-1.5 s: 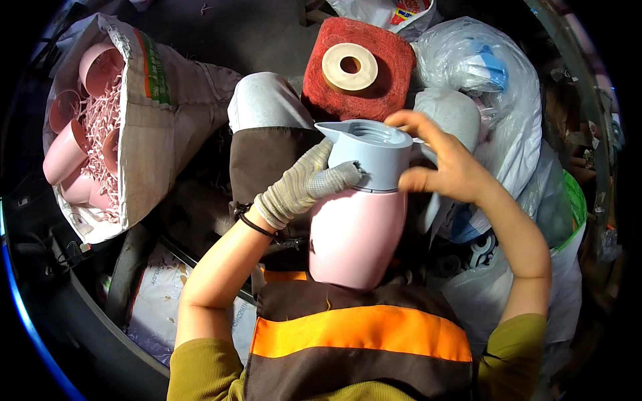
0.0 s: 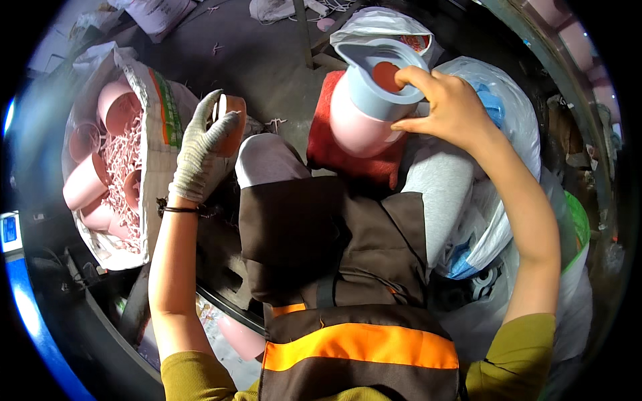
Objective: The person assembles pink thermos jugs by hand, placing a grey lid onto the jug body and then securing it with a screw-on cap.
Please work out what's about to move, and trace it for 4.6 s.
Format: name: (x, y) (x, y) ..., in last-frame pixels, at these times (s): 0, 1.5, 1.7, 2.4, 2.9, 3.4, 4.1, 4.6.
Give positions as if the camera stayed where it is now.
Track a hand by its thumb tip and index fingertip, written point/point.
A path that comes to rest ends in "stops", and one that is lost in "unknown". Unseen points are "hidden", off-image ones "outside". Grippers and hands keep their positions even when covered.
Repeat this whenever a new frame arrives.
pink jug with grey lid: (369, 102) (388, 111) (388, 111) hidden hidden hidden hidden hidden
cream ring-shaped disc: (230, 124) outside outside (357, 133) (358, 139) (349, 132) stops
pink jug body: (241, 335) (241, 335) (241, 335) (241, 335) (241, 335) (241, 335) (218, 335) (259, 323)
left hand: (236, 114)/(223, 92) (470, 11)/outside (466, 17)/outside (370, 136)/(359, 100) (374, 154)/(364, 116) (217, 271)/(213, 264) (202, 313)/(205, 322) (271, 295)/(259, 291)
right hand: (398, 125)/(398, 78) (464, 162)/(467, 134) (455, 158)/(460, 132) unknown

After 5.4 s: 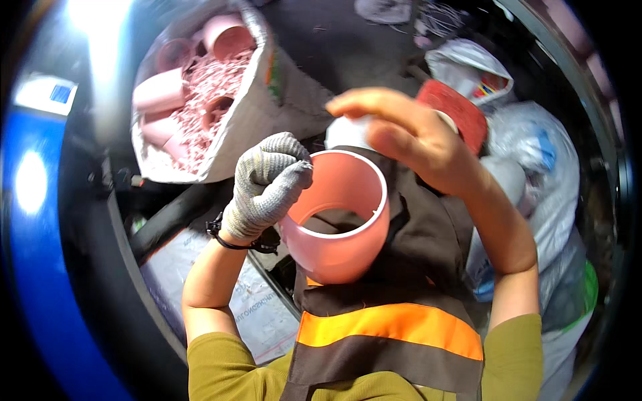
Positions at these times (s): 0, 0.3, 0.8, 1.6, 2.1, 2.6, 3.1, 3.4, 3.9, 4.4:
pink jug body: (336, 221) (446, 233) (464, 246) (426, 236) (438, 236) (425, 224) (416, 229) (424, 234) (423, 224) (426, 220)
grey lid with spout and handle: hidden hidden hidden hidden (510, 288) (496, 177) (492, 199) (494, 195) (453, 156) (446, 167)
left hand: (298, 173)/(282, 199) (431, 210)/(430, 202) (423, 193)/(454, 200) (423, 180)/(421, 175) (438, 183)/(451, 190) (424, 181)/(431, 179) (417, 183)/(426, 181) (419, 177)/(428, 178) (410, 134)/(438, 155) (410, 157)/(432, 172)
right hand: (376, 139)/(350, 104) (449, 252)/(461, 209) (495, 288)/(489, 282) (464, 298)/(470, 297) (507, 306)/(513, 302) (498, 193)/(488, 187) (487, 210)/(477, 206) (490, 207)/(482, 203) (477, 171)/(467, 172) (464, 181)/(458, 173)

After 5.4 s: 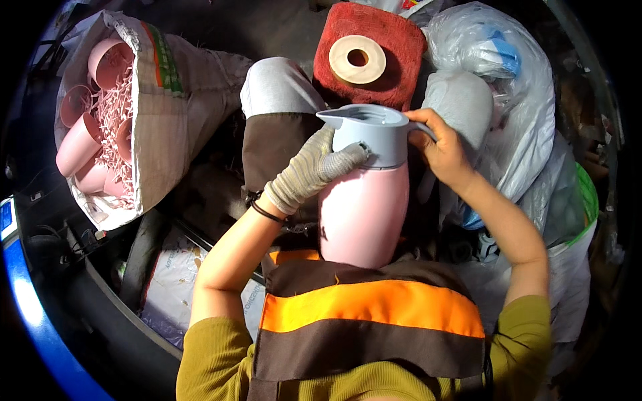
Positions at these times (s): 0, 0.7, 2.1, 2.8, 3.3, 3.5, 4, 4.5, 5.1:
cream ring-shaped disc: (357, 59) (357, 59) (234, 79) (344, 4) outside hidden outside (374, 68) (366, 63)
pink jug body: (363, 214) (367, 214) (378, 29) (393, 39) (393, 39) (393, 39) hidden hidden hidden
grey lid with spout and handle: (370, 136) (381, 133) outside outside outside outside hidden hidden hidden
left hand: (366, 149)/(368, 121) (369, 149)/(375, 125) (250, 76)/(217, 48) unknown
right hand: (406, 134)/(403, 116) (411, 185)/(386, 125) (416, 35)/outside (511, 80)/(516, 53) (492, 66)/(491, 44) (485, 65)/(487, 41) unknown

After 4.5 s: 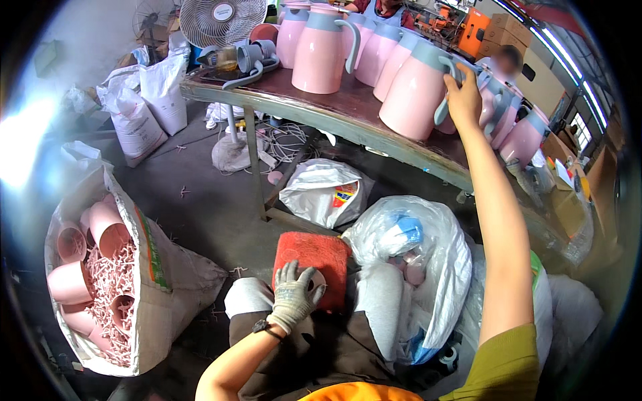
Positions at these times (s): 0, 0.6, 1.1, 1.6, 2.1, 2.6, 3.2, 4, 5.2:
pink jug body: (414, 100) (362, 69) (348, 63) stops
pink jug body: outside outside outside outside (296, 388) (291, 397) outside outside (443, 369)
left hand: (320, 290)/(313, 270) (213, 369)/(210, 366) (160, 397)/(155, 397) (202, 400)/outside (230, 323)/(230, 315) (303, 364)/(278, 360) (229, 377)/(210, 384) (300, 371)/(301, 351) (287, 326)/(289, 315)
right hand: (446, 79)/(456, 67) (364, 226)/(359, 206) (351, 286)/(348, 257) (249, 352)/(238, 344) (334, 339)/(329, 321) (323, 336)/(321, 331) (259, 366)/(251, 360) (299, 367)/(287, 341) (423, 365)/(427, 366)

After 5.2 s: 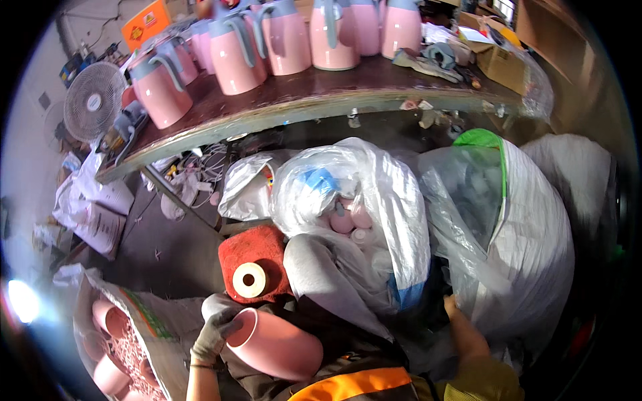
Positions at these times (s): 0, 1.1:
right hand: (441, 294)/(446, 293) (430, 272)/(432, 275)

